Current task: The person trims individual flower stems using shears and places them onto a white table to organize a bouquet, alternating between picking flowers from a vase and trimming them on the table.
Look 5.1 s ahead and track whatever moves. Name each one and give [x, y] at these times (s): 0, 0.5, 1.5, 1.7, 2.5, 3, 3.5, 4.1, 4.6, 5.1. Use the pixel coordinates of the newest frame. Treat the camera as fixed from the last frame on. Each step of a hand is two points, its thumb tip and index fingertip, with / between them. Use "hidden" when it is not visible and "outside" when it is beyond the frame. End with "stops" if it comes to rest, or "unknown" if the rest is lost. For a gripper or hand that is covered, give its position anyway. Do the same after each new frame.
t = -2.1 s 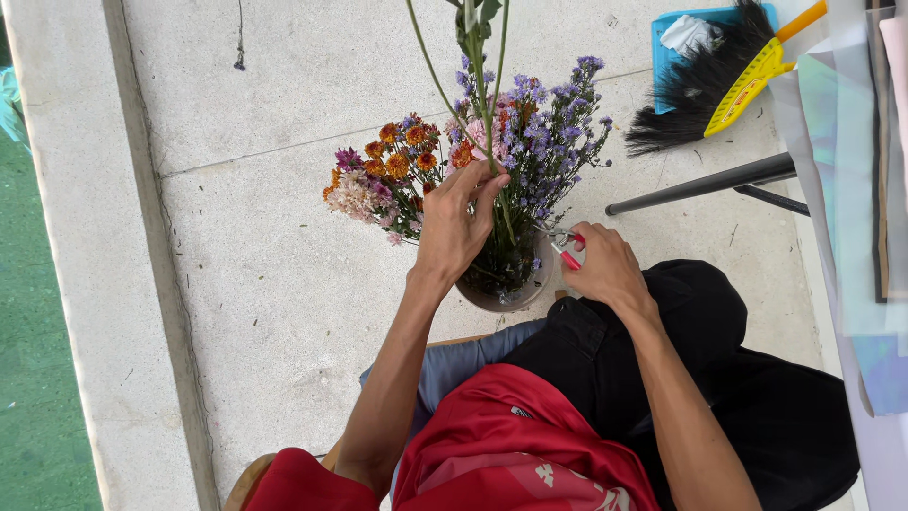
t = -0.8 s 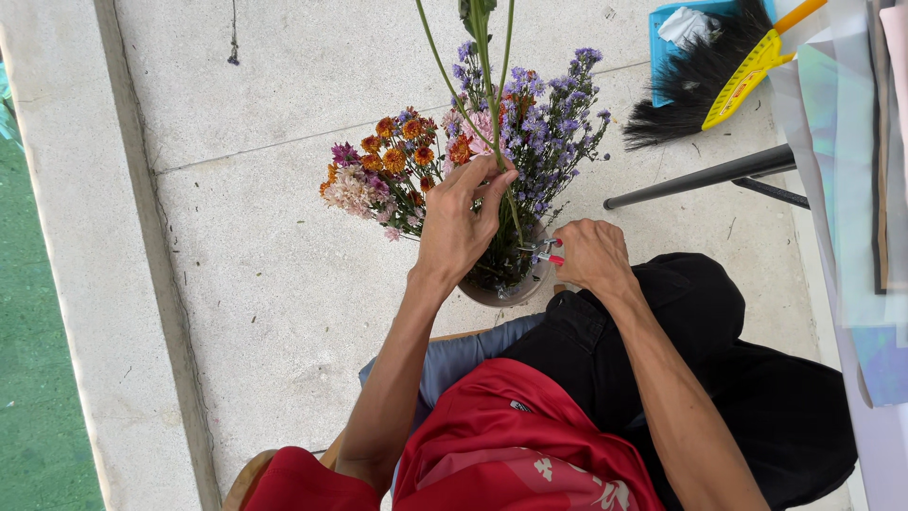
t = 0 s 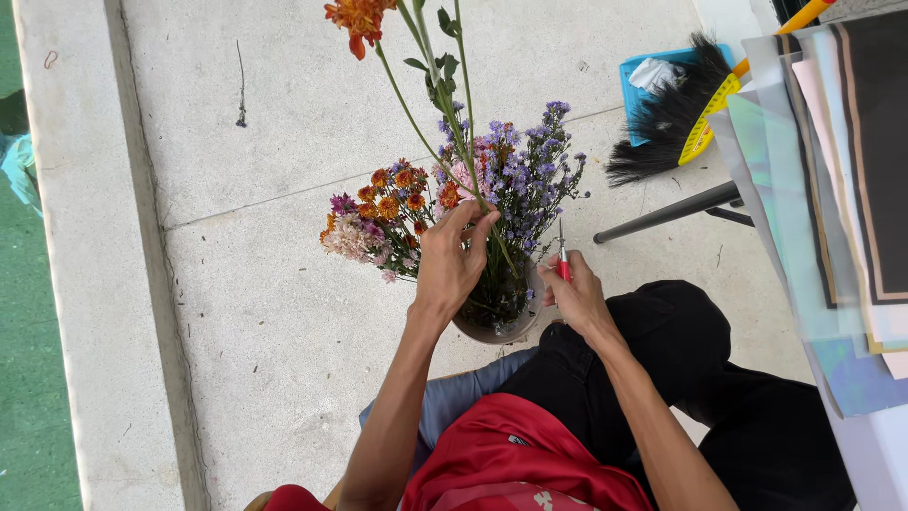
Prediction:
red-handled pruning shears: [563, 258] [547, 274] outside outside outside outside outside outside outside [677, 350]
dark orange chrysanthemum stem: [463, 149] [496, 121] outside outside outside outside outside outside outside hidden
left hand: [492, 219]/[495, 214] [533, 216]/[537, 208] outside outside outside outside outside outside [840, 411]/[811, 415] [467, 299]/[468, 302]
right hand: [543, 276]/[546, 271] [527, 289]/[533, 274] outside outside outside outside outside outside outside [645, 357]/[639, 330]

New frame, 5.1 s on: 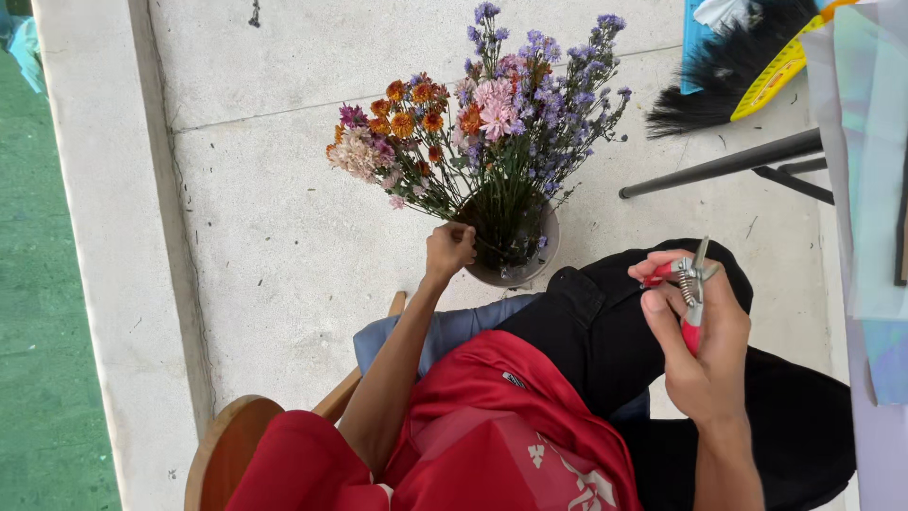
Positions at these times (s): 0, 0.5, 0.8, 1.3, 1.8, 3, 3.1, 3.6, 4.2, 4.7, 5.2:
red-handled pruning shears: [690, 288] [548, 181] [548, 193] [563, 197] [567, 195] [541, 200] [549, 184] [568, 177] [540, 199] [554, 205] [570, 214]
pale pink chrysanthemum stem: [400, 185] [403, 186] [399, 191] [395, 200] [397, 203] [506, 61] [494, 57] [490, 104] [472, 64] [462, 42] [448, 41]
left hand: [473, 227]/[474, 232] [464, 216]/[453, 224] [462, 223]/[458, 226] [464, 230]/[461, 229] [466, 207]/[463, 204] [511, 140]/[509, 146] [516, 138]/[512, 142] [535, 165]/[534, 166] [529, 149]/[538, 148] [522, 148]/[534, 144] [517, 142]/[530, 141]
right hand: [652, 292]/[651, 264] [532, 191]/[539, 179] [530, 201]/[537, 191] [540, 202]/[545, 197] [544, 200]/[549, 197] [514, 210]/[522, 207] [516, 207]/[523, 193] [524, 186]/[529, 167] [527, 212]/[533, 207] [545, 216]/[555, 198] [573, 231]/[587, 201]

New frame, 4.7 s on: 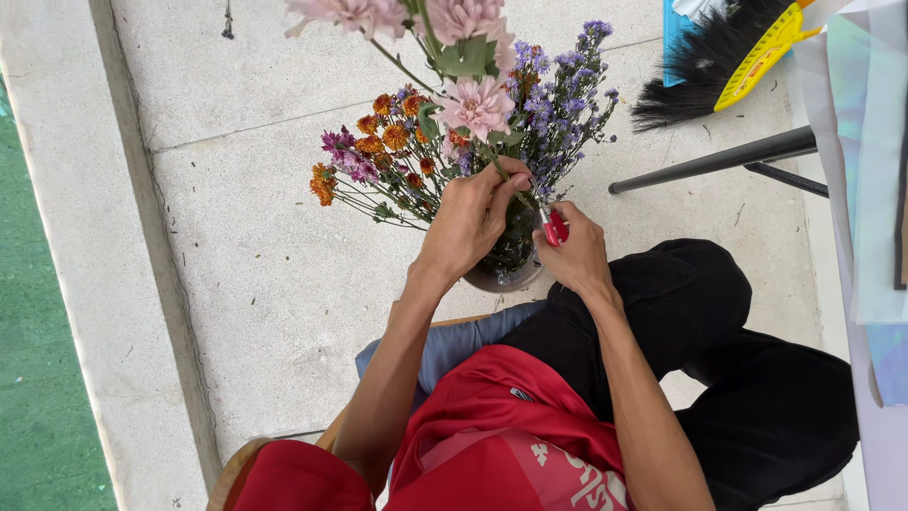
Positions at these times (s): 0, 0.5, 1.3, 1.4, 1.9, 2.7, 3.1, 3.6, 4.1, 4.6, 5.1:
red-handled pruning shears: [550, 223] [566, 228] [558, 224] [560, 225] [577, 221] [649, 245] outside outside outside outside outside
pale pink chrysanthemum stem: [454, 85] [439, 86] [452, 82] [452, 86] [454, 88] outside outside outside outside outside outside
left hand: [518, 179]/[530, 174] [513, 174]/[525, 172] [520, 179]/[531, 178] [521, 180]/[532, 180] [526, 182]/[535, 182] [608, 204]/[610, 206] outside outside outside outside outside
right hand: [542, 234]/[550, 215] [570, 246]/[582, 215] [570, 237]/[573, 217] [576, 239]/[578, 225] [589, 237]/[602, 226] [606, 252]/[618, 229] outside outside outside outside outside

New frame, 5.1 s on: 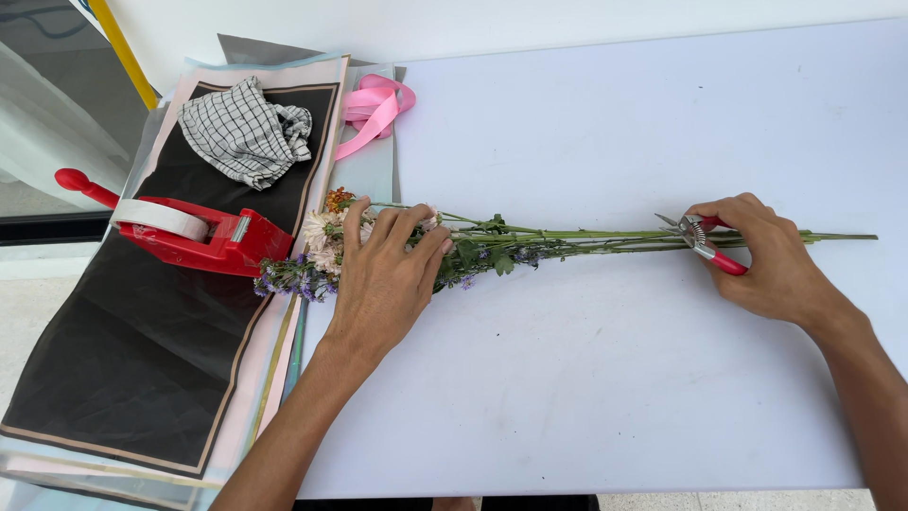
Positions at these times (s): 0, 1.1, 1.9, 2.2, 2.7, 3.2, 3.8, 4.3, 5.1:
red-handled pruning shears: [698, 238] hidden outside outside outside outside outside outside outside
left hand: [442, 238]/[443, 237] outside outside outside outside outside outside outside outside

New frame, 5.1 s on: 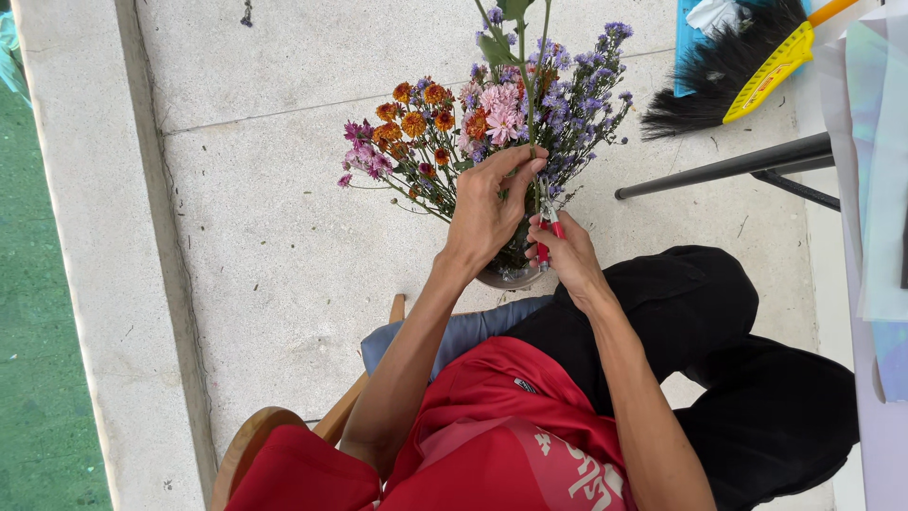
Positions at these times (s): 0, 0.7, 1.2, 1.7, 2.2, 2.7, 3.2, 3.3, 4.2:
red-handled pruning shears: [548, 224] [549, 230] [586, 201] [556, 229] [617, 226] [589, 239] [593, 242] [589, 243] [587, 251]
yellow-orange chrysanthemum stem: [524, 71] [543, 76] [578, 75] [572, 93] [570, 58] [569, 48] [567, 51] [573, 51] [583, 54]
left hand: [538, 164]/[547, 153] [538, 159]/[547, 148] [568, 179]/[570, 158] [568, 172]/[578, 164] [563, 161]/[577, 153] [578, 159]/[592, 147] [576, 159]/[590, 143] [578, 161]/[593, 146] [579, 168]/[593, 153]
right hand: [527, 229]/[528, 224] [528, 241]/[530, 230] [549, 212]/[562, 201] [540, 231]/[545, 215] [599, 236]/[612, 217] [592, 252]/[602, 229] [605, 253]/[607, 235] [601, 254]/[602, 235] [602, 260]/[606, 254]

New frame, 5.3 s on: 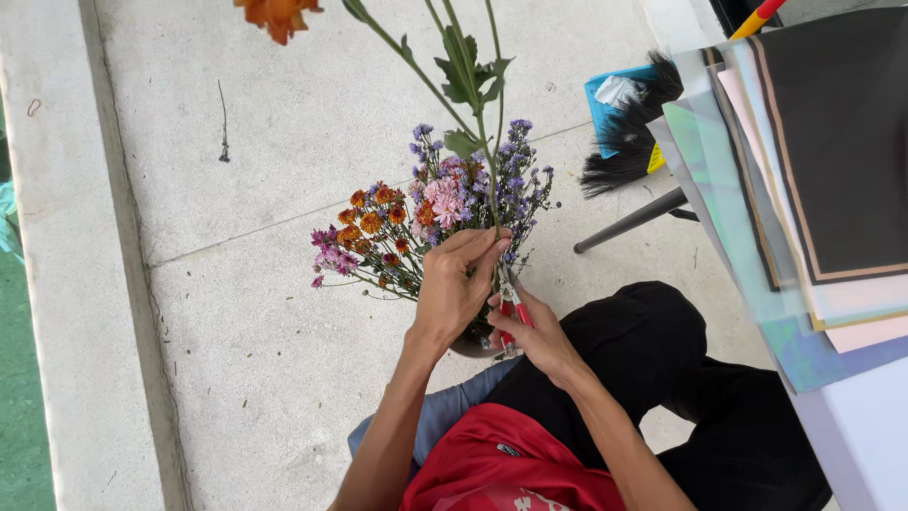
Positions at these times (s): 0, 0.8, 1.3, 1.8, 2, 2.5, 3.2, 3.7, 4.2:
red-handled pruning shears: [509, 301] [895, 470] outside outside outside outside outside outside hidden
yellow-orange chrysanthemum stem: [480, 121] outside outside outside outside outside outside outside hidden
left hand: [505, 241]/[513, 228] outside/[884, 374] outside outside outside outside outside outside [690, 360]/[692, 378]
right hand: [495, 305]/[491, 299] [863, 415]/[884, 406] outside outside outside outside outside outside outside

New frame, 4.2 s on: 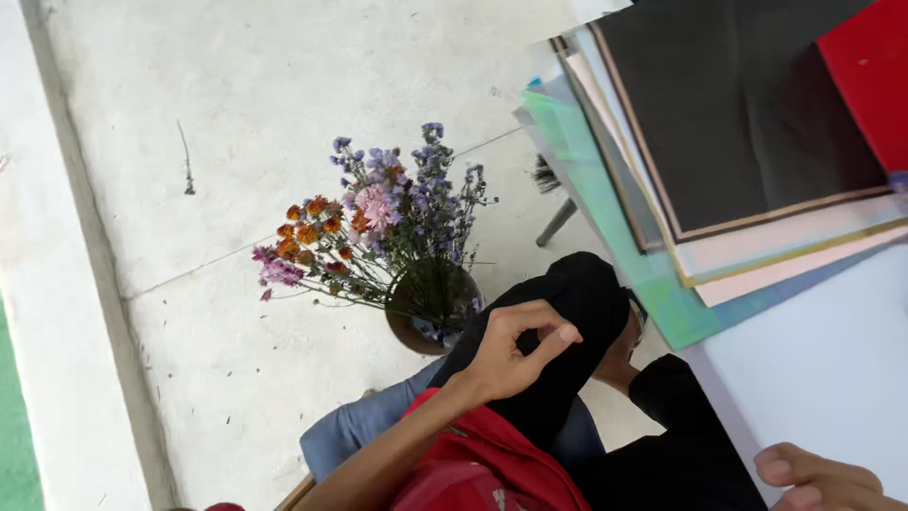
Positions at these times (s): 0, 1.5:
mauve-pink flower stem: [321, 291] [313, 324]
left hand: [569, 326]/[581, 345] [369, 320]/[371, 324]
right hand: [783, 496]/[787, 457] [456, 267]/[456, 255]

